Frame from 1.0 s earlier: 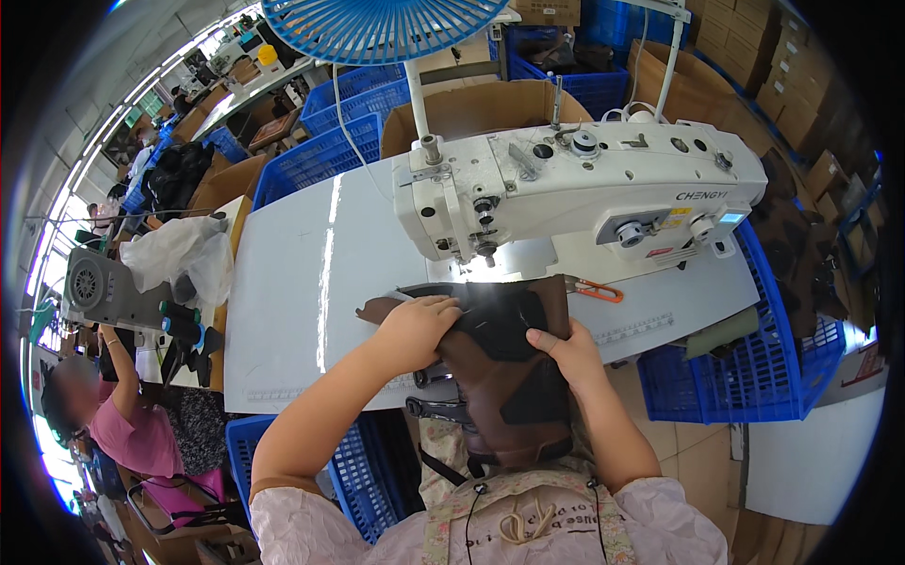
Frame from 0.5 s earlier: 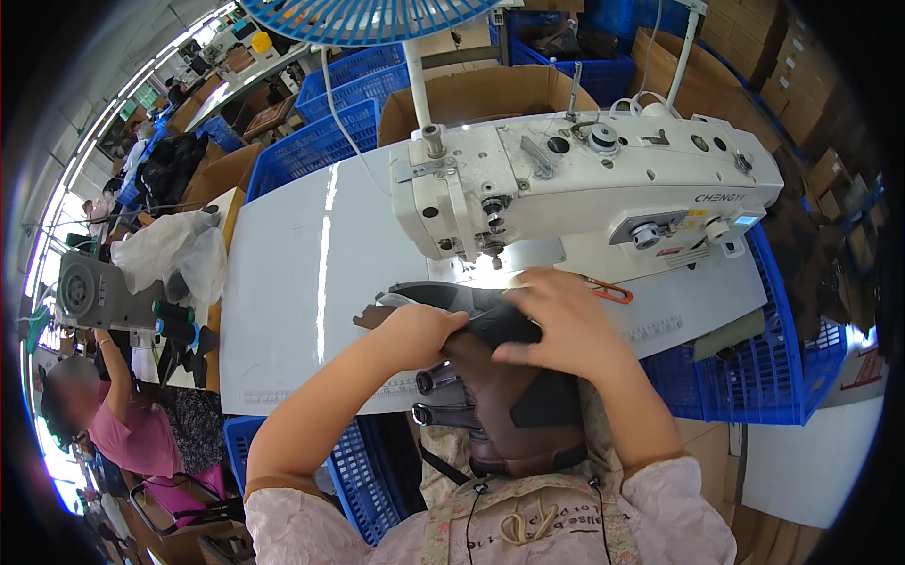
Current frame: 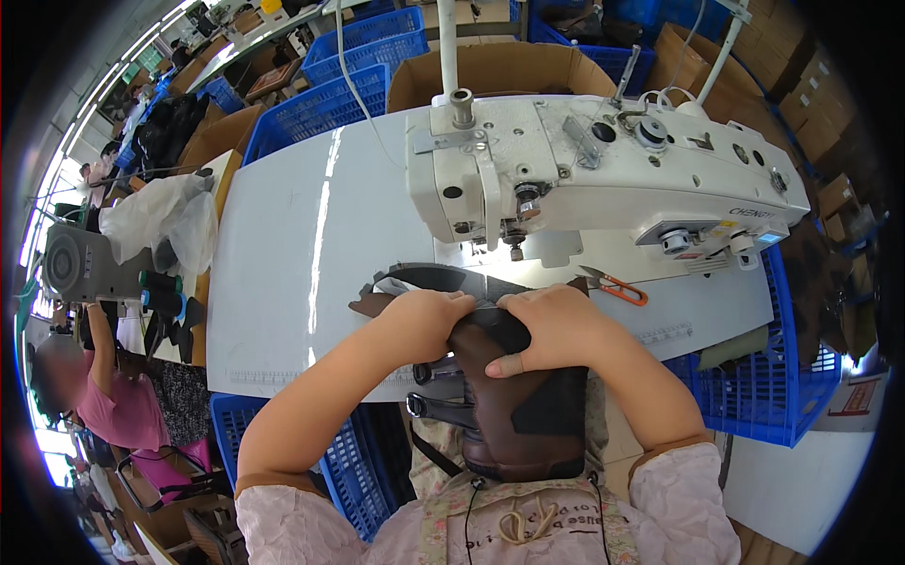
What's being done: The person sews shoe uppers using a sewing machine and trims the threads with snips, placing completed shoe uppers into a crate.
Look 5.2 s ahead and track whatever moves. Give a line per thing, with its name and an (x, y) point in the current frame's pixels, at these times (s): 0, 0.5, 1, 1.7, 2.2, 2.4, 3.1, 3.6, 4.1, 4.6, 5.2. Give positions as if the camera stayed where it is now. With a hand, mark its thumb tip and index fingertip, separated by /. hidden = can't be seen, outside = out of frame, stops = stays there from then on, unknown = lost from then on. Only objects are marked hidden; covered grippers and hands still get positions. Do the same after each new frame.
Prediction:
brown and black boot upper: (503, 373) (509, 372) (516, 358) (518, 349) (517, 347) (520, 347) (517, 346) (517, 347) (516, 350) (514, 343) (511, 328)
left hand: (446, 341)/(463, 316) (442, 345)/(462, 312) (442, 320)/(459, 292) (441, 303)/(452, 279) stops
right hand: (493, 376)/(520, 316) (498, 368)/(522, 311) (504, 339)/(515, 279) (504, 324)/(535, 277) (505, 325)/(535, 279) (504, 326)/(533, 280) (502, 326)/(524, 275) (502, 324)/(523, 275) (509, 336)/(506, 268) (504, 321)/(527, 269) (501, 302)/(501, 248)

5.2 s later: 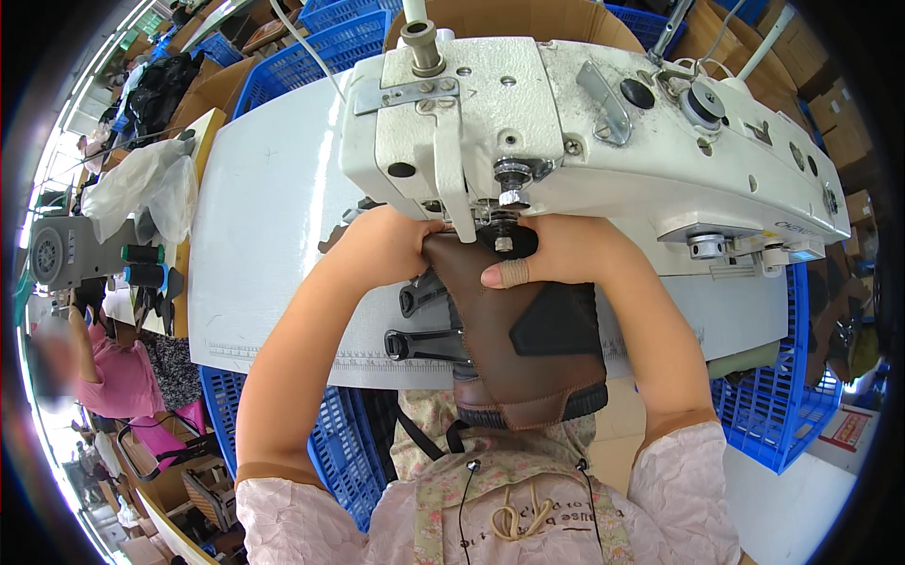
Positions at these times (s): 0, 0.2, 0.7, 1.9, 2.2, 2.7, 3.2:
brown and black boot upper: (501, 316) (503, 314) (501, 314) (447, 383) (462, 424) (474, 441) hidden
orange thread snips: hidden hidden hidden (616, 301) (625, 272) (548, 374) (541, 388)
left hand: (416, 256)/(450, 227) (417, 255)/(451, 227) (421, 255)/(447, 233) (386, 382)/(410, 346) (403, 420)/(430, 398) (414, 436)/(445, 422) unknown
right hand: (487, 292)/(498, 220) (488, 291)/(495, 215) (486, 293)/(514, 229) (581, 360)/(593, 318) (626, 275)/(628, 256) (530, 393)/(516, 341) (533, 412)/(517, 360)

